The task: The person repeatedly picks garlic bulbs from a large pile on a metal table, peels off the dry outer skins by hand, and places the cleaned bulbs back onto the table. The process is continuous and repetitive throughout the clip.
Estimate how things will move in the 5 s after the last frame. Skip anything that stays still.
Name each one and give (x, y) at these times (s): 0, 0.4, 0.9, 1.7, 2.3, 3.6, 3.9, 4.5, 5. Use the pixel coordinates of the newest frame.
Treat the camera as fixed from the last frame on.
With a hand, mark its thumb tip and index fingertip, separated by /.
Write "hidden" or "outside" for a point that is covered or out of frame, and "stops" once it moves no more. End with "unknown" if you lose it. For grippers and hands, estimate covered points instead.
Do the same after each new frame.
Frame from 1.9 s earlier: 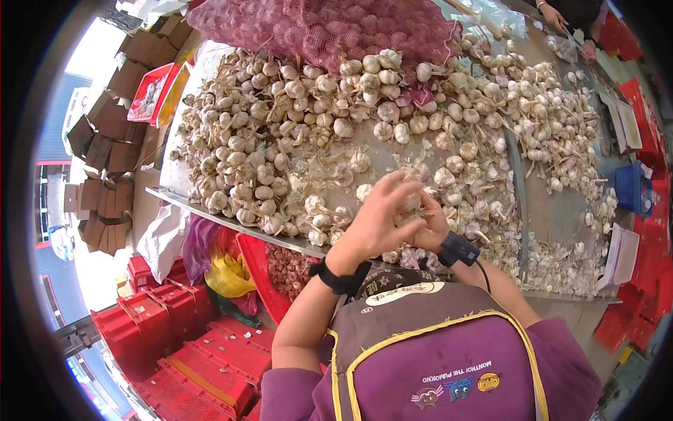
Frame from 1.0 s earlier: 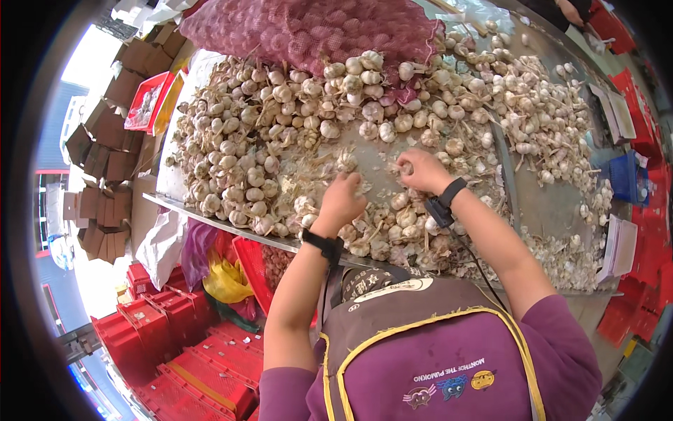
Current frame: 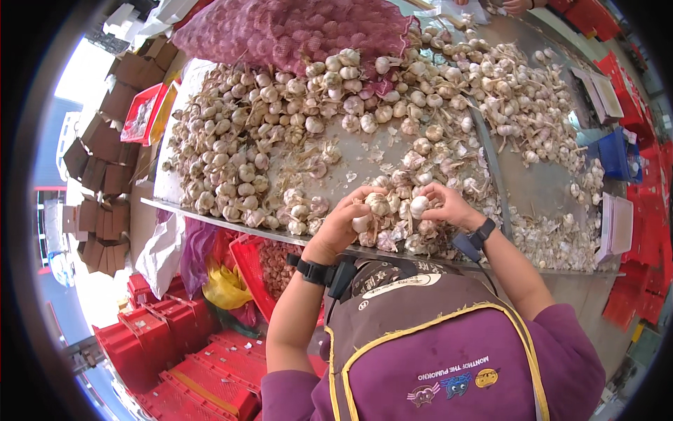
handful of garlic bulbs: (420, 207) (413, 225) (471, 141) hidden hidden hidden hidden hidden hidden
garlic bulb: (376, 204) (391, 211) (355, 219) hidden hidden hidden hidden hidden hidden
handful of garlic bulbs: hidden hidden hidden (432, 165) (418, 189) (426, 209) (444, 189) (439, 212) (457, 202)
left hand: (369, 205)/(383, 188) (388, 224)/(389, 195) (353, 227)/(352, 206) (396, 204)/(386, 198) (336, 194)/(364, 186) (381, 222)/(385, 216) (374, 200)/(371, 200) (406, 209)/(405, 196) (401, 206)/(415, 194)
right hand: (424, 214)/(419, 195) (410, 201)/(384, 217) (499, 120)/(460, 115) (436, 158)/(431, 158) (420, 197)/(416, 181) (430, 211)/(419, 203) (443, 187)/(436, 179) (447, 216)/(439, 206) (468, 188)/(435, 193)

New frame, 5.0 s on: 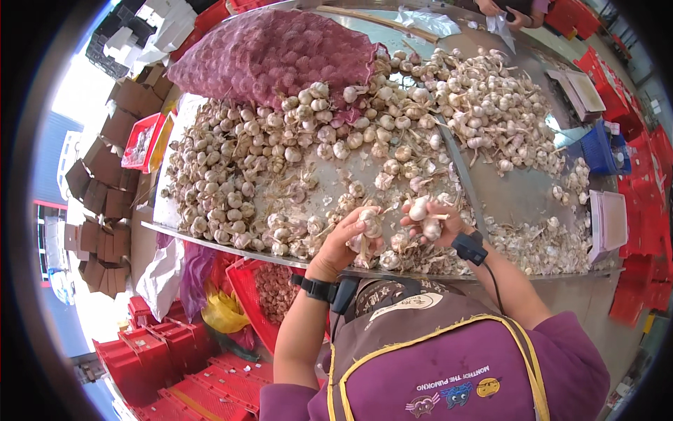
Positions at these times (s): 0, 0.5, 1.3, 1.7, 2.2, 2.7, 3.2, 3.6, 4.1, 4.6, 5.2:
handful of garlic bulbs: hidden hidden (422, 180) (409, 210) (391, 248) (368, 230) (351, 240) (387, 192) hidden hidden hidden
garlic bulb: hidden hidden hidden hidden (349, 237) (312, 242) hidden hidden hidden hidden hidden
handful of garlic bulbs: hidden hidden hidden hidden hidden hidden hidden hidden hidden (328, 197) (315, 211)
left hand: (362, 222)/(380, 211) (410, 230)/(412, 203) (354, 209)/(355, 203) (364, 250)/(352, 244) (357, 239)/(343, 238) (317, 251)/(312, 227) (342, 257)/(340, 233) (285, 251)/(274, 235) (271, 243)/(266, 235) (268, 230)/(263, 228) (293, 221)/(279, 213)
right hand: (433, 202)/(404, 210) (444, 195)/(417, 199) (420, 185)/(419, 172) (405, 244)/(398, 238) (399, 263)/(384, 242) (374, 206)/(345, 225) (363, 221)/(337, 234) (408, 173)/(380, 174) (352, 181)/(341, 165) (318, 211)/(320, 204) (308, 209)/(309, 210)

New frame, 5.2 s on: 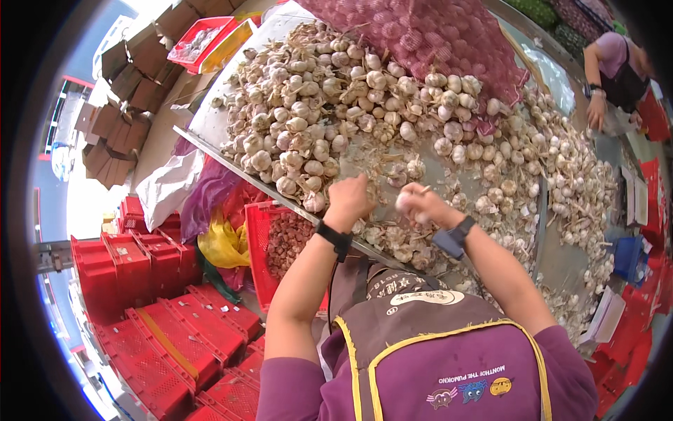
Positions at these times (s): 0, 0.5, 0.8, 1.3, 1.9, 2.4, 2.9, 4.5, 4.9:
handful of garlic bulbs: (409, 204) (398, 189) (391, 181) (438, 214) hidden hidden hidden hidden hidden
garlic bulb: (357, 197) (356, 198) (344, 214) hidden hidden hidden hidden hidden hidden
handful of garlic bulbs: hidden hidden hidden hidden hidden (359, 221) (448, 189) (391, 256) (473, 240)
left hand: (374, 201)/(360, 185) (365, 214)/(363, 185) (361, 230)/(338, 187) (441, 249)/(454, 221) (354, 211)/(351, 203) (348, 192)/(345, 196) (379, 237)/(378, 226) (392, 275)/(390, 246) (391, 240)/(393, 222)
right hand: (404, 200)/(400, 199) (399, 192)/(399, 174) (390, 189)/(390, 179) (447, 196)/(420, 197) (466, 158)/(457, 157) (365, 230)/(357, 220) (461, 177)/(437, 169) (379, 228)/(353, 254) (477, 235)/(468, 220)

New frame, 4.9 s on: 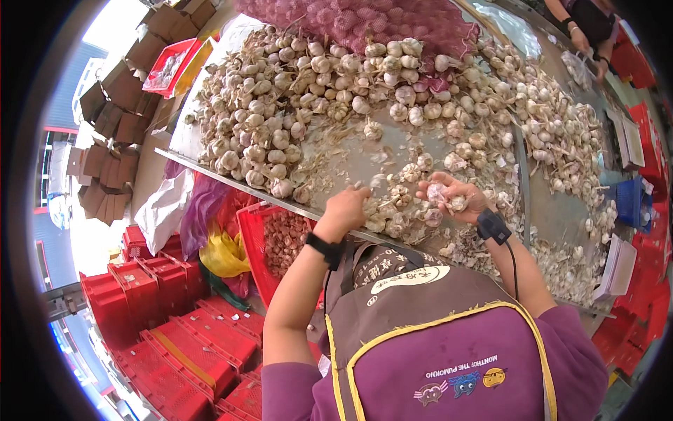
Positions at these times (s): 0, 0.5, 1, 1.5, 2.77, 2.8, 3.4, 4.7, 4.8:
handful of garlic bulbs: (444, 198) (444, 209) (444, 219) (492, 202) hidden hidden hidden hidden hidden
clump of garlic skins and loose cloves: hidden hidden hidden (409, 188) (426, 200) (426, 199) (305, 232) hidden hidden
left hand: (364, 212)/(364, 195) (342, 191)/(335, 173) (380, 218)/(369, 202) (401, 203)/(398, 180) (417, 211)/(430, 177) (418, 211)/(431, 178) (312, 242)/(303, 201) (436, 199)/(445, 187) (436, 198)/(446, 180)
right hand: (447, 192)/(434, 178) (407, 237)/(392, 228) (444, 201)/(422, 206) (516, 186)/(480, 175) (439, 213)/(436, 180) (438, 214)/(435, 180) (322, 264)/(294, 209) (514, 200)/(509, 194) (496, 208)/(498, 191)

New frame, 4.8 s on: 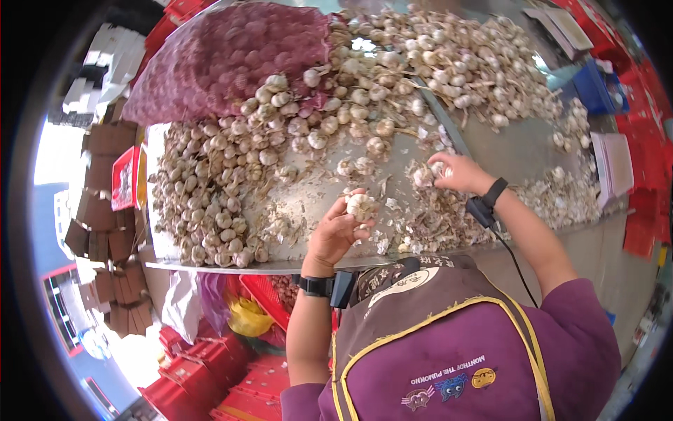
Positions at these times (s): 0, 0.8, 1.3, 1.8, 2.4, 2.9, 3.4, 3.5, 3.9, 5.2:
garlic bulb: (361, 206) (362, 222) hidden hidden hidden hidden hidden hidden hidden hidden
handful of garlic bulbs: (439, 171) (424, 196) (450, 127) (460, 81) hidden hidden hidden hidden hidden hidden
heap of unpeeled garlic bulbs: hidden hidden hidden hidden hidden hidden (368, 90) (368, 90) (368, 90) (279, 131)
left hand: (351, 218)/(362, 190) (362, 228)/(363, 202) (373, 241)/(369, 220) (370, 238)/(362, 220) (363, 228)/(355, 212) (367, 217)/(361, 200) (375, 220)/(370, 206) (377, 217)/(371, 204) (353, 177)/(349, 168) (209, 120)/(203, 123)
right hand: (439, 181)/(434, 162) (432, 177)/(398, 196) (468, 112)/(437, 108) (452, 83)/(466, 63) (459, 49)/(463, 31) (522, 97)/(545, 88) (497, 104)/(526, 91) (500, 98)/(527, 88) (500, 73)/(521, 65) (351, 86)/(363, 61)

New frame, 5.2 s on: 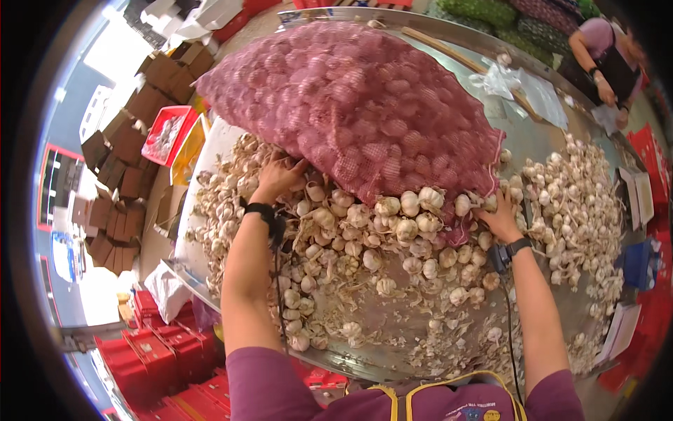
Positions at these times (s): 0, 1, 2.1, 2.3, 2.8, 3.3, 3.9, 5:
heap of unpeeled garlic bulbs: (394, 234) (417, 318) (416, 340) stops
white garlic bulb: hidden (436, 296) (464, 311) (477, 320) hidden hidden (457, 362) hidden
garlic bulb: hidden hidden hidden (388, 335) (376, 354) hidden hidden hidden
garlic bulb with long stem: hidden hidden hidden hidden hidden (449, 311) (441, 338) hidden
left hand: (307, 163)/(295, 157) (398, 329)/(396, 295) (400, 336)/(402, 321) (388, 343)/(386, 322) (381, 367)/(372, 334) (331, 363)/(321, 354) (391, 354)/(398, 336) (382, 338)/(374, 342)
right hand: (474, 210)/(491, 184) (472, 312)/(480, 286) (462, 312)/(461, 294) (484, 315)/(476, 298) (448, 317)/(448, 295) (449, 319)/(451, 301) (453, 322)/(422, 336) (442, 309)/(443, 292)

